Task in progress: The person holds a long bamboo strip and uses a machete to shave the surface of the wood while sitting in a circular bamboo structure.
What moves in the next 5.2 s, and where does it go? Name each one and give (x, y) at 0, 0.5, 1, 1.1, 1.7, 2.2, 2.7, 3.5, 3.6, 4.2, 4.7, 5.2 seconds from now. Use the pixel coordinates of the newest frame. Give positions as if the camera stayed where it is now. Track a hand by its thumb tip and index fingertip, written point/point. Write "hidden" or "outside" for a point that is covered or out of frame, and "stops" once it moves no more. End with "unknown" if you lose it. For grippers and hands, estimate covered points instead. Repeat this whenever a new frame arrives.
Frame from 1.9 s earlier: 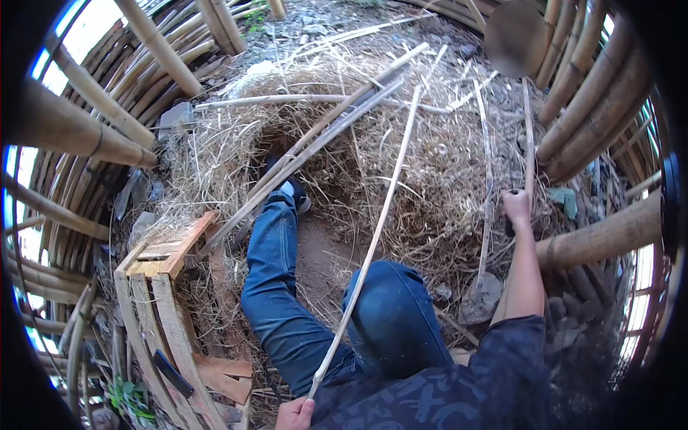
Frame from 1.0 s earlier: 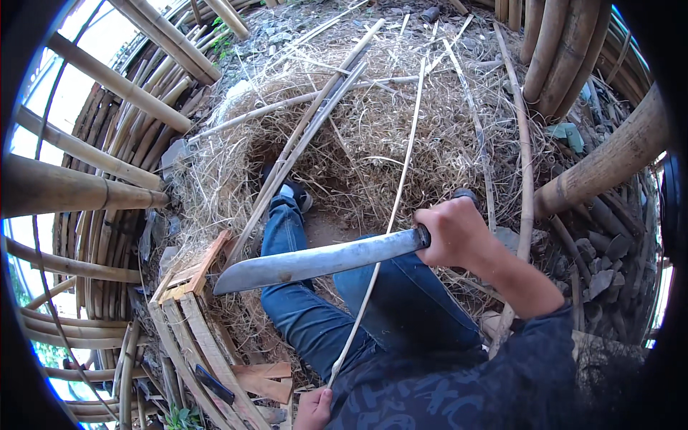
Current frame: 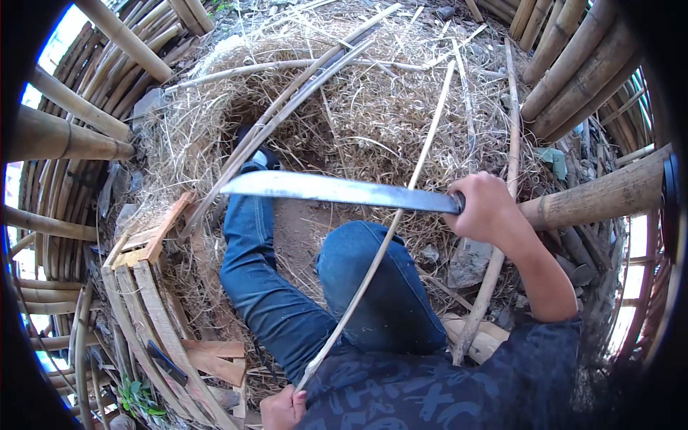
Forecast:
machete with black handle: (355, 192) (476, 94) (436, 186) (440, 188) (503, 160) (333, 215) (355, 193) (496, 118) (456, 145) (361, 193) (517, 130) (347, 192)
long thin bamboo strip: (380, 255) (388, 248) (381, 282) (379, 277) (380, 271) (374, 292) (378, 301) (393, 278) (393, 274) (384, 260) (358, 247) (371, 246)
left hand: (300, 390)/(298, 390) (307, 397)/(305, 394) (315, 376)/(315, 383) (312, 373)/(312, 380) (319, 360)/(316, 373) (336, 353)/(320, 366) (350, 355)/(333, 365) (342, 360)/(327, 372) (334, 364)/(320, 374) (310, 367)/(298, 380) (286, 369)/(277, 381) (279, 369)/(266, 381)
right hand: (453, 208)/(458, 202) (483, 120)/(494, 124) (430, 230)/(431, 235) (423, 230)/(424, 236) (436, 210)/(444, 212) (425, 251)/(435, 240) (453, 217)/(464, 207) (503, 166)/(508, 168) (482, 197)/(487, 194) (448, 216)/(456, 205) (521, 166)/(524, 171) (441, 235)/(442, 226)

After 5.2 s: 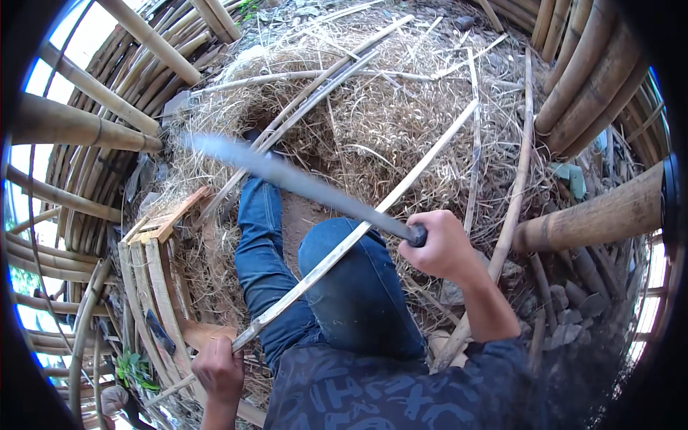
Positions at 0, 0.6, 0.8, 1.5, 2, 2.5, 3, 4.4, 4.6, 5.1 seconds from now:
machete with black handle: (317, 191) (386, 142) (483, 170) (446, 149) (378, 135) (370, 137) (378, 155) (371, 174) (431, 180) (416, 147)
long thin bamboo strip: (344, 246) (316, 239) (318, 253) (292, 236) (220, 167) (240, 147) (317, 194) (326, 190) (358, 210) (330, 229)
left hand: (240, 343)/(227, 351) (223, 350)/(214, 361) (224, 357)/(214, 366) (255, 335)/(250, 347) (242, 300)/(251, 308) (218, 272)/(228, 286) (277, 282)/(274, 298) (291, 286)/(292, 305) (295, 305)/(296, 319) (286, 321)/(287, 329)
right hand: (407, 241)/(413, 233) (440, 194)/(446, 192) (481, 195)/(487, 200) (403, 224)/(410, 227) (376, 286)/(383, 272) (320, 223)/(333, 225) (327, 202)/(340, 202) (333, 233)/(344, 220) (375, 251)/(387, 236) (388, 250)/(397, 244)

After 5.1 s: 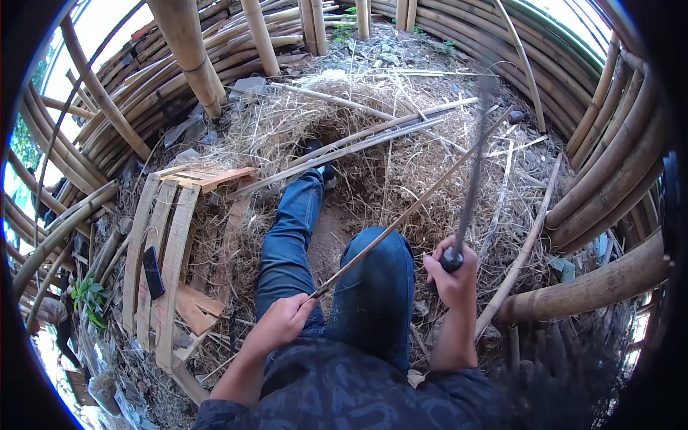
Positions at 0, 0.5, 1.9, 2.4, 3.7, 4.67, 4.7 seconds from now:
machete with black handle: (471, 193) (404, 178) (370, 225) (364, 232) (338, 273) (382, 197) (383, 196)
long thin bamboo strip: (382, 236) (388, 246) (379, 261) (380, 258) (387, 254) (381, 251) (381, 251)
left hand: (313, 300)/(307, 309) (317, 307)/(304, 313) (314, 310)/(299, 316) (310, 309)/(297, 316) (321, 315)/(311, 320) (315, 308)/(306, 315) (316, 308)/(306, 315)
right hand: (429, 260)/(437, 257) (437, 251)/(443, 248) (439, 264)/(442, 263) (422, 274)/(428, 265) (388, 293)/(416, 276) (415, 248)/(439, 256) (415, 248)/(440, 257)

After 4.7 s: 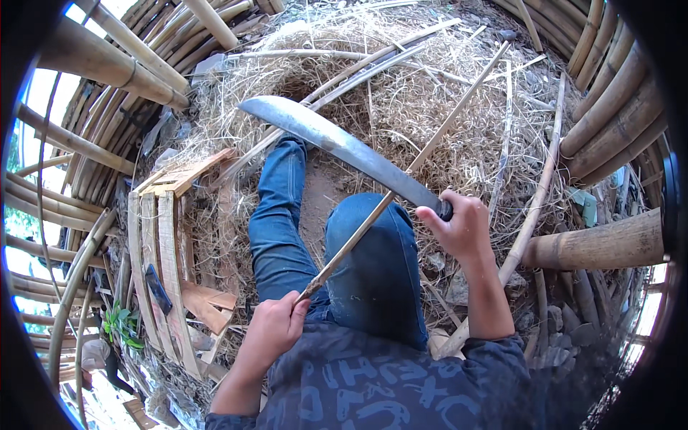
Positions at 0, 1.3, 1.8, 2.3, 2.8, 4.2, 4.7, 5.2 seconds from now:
machete with black handle: (357, 154) (331, 193) (448, 114) (398, 146) (421, 144) (432, 111) (415, 146) (417, 151)
long thin bamboo strip: (370, 219) (374, 215) (371, 217) (369, 220) (365, 224) (379, 241) (380, 240) (377, 250)
left hand: (305, 301)/(298, 308) (298, 301)/(288, 309) (290, 305)/(280, 314) (282, 294)/(271, 304) (283, 297)/(273, 305) (281, 320)/(272, 326) (276, 314)/(264, 320) (277, 317)/(263, 323)
right hand: (407, 213)/(442, 216) (399, 233)/(433, 229) (462, 180)/(466, 210) (448, 199)/(451, 236) (438, 205)/(439, 235) (442, 191)/(458, 173) (439, 213)/(452, 193) (449, 219)/(460, 202)

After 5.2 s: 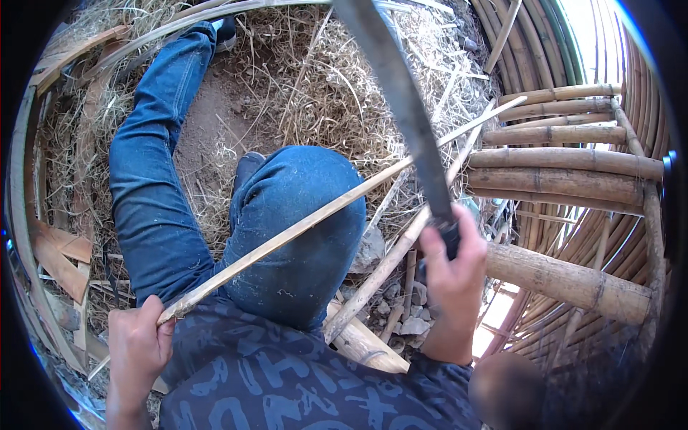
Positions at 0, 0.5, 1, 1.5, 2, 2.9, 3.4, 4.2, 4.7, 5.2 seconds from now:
machete with black handle: (414, 129) (412, 144) (418, 143) (469, 138) (467, 133) (483, 139) (485, 131) (463, 135) (479, 136) (473, 140)
right hand: (429, 223)/(439, 206) (417, 231)/(430, 211) (421, 232)/(425, 215) (452, 211)/(443, 204) (451, 211)/(439, 203) (469, 207)/(455, 201) (469, 206)/(453, 196) (441, 222)/(436, 208) (468, 210)/(459, 198) (462, 216)/(453, 200)

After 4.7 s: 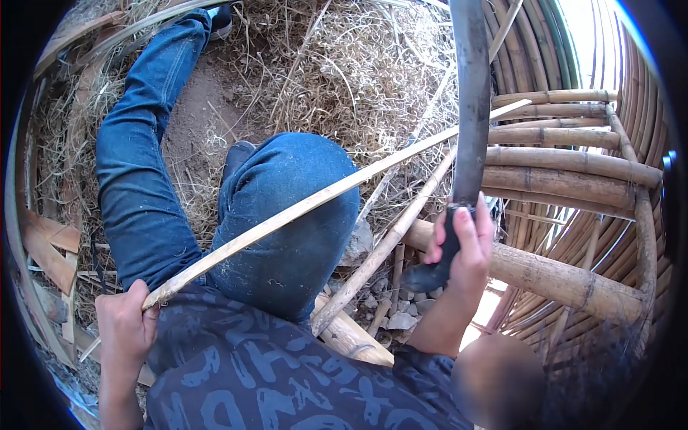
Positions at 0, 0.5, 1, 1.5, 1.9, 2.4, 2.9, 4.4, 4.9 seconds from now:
machete with black handle: (473, 129) (468, 133) (462, 136) (457, 140) (438, 151) (459, 141) (410, 151) (257, 169) (291, 152)
long thin bamboo strip: (301, 207) (298, 210) (302, 209) (301, 207) (299, 201) (298, 197) (299, 198) (280, 222) (252, 211)
left hand: (161, 297)/(142, 308) (157, 298)/(140, 311) (158, 299)/(142, 311) (158, 298)/(142, 310) (156, 296)/(139, 310) (155, 297)/(134, 309) (158, 296)/(139, 309) (164, 299)/(152, 310) (167, 293)/(156, 301)
right hand: (460, 202)/(451, 191) (454, 209)/(445, 193) (442, 213)/(434, 193) (446, 212)/(436, 192) (432, 221)/(423, 197) (436, 215)/(427, 195) (413, 236)/(406, 210) (348, 279)/(342, 251) (315, 263)/(317, 241)

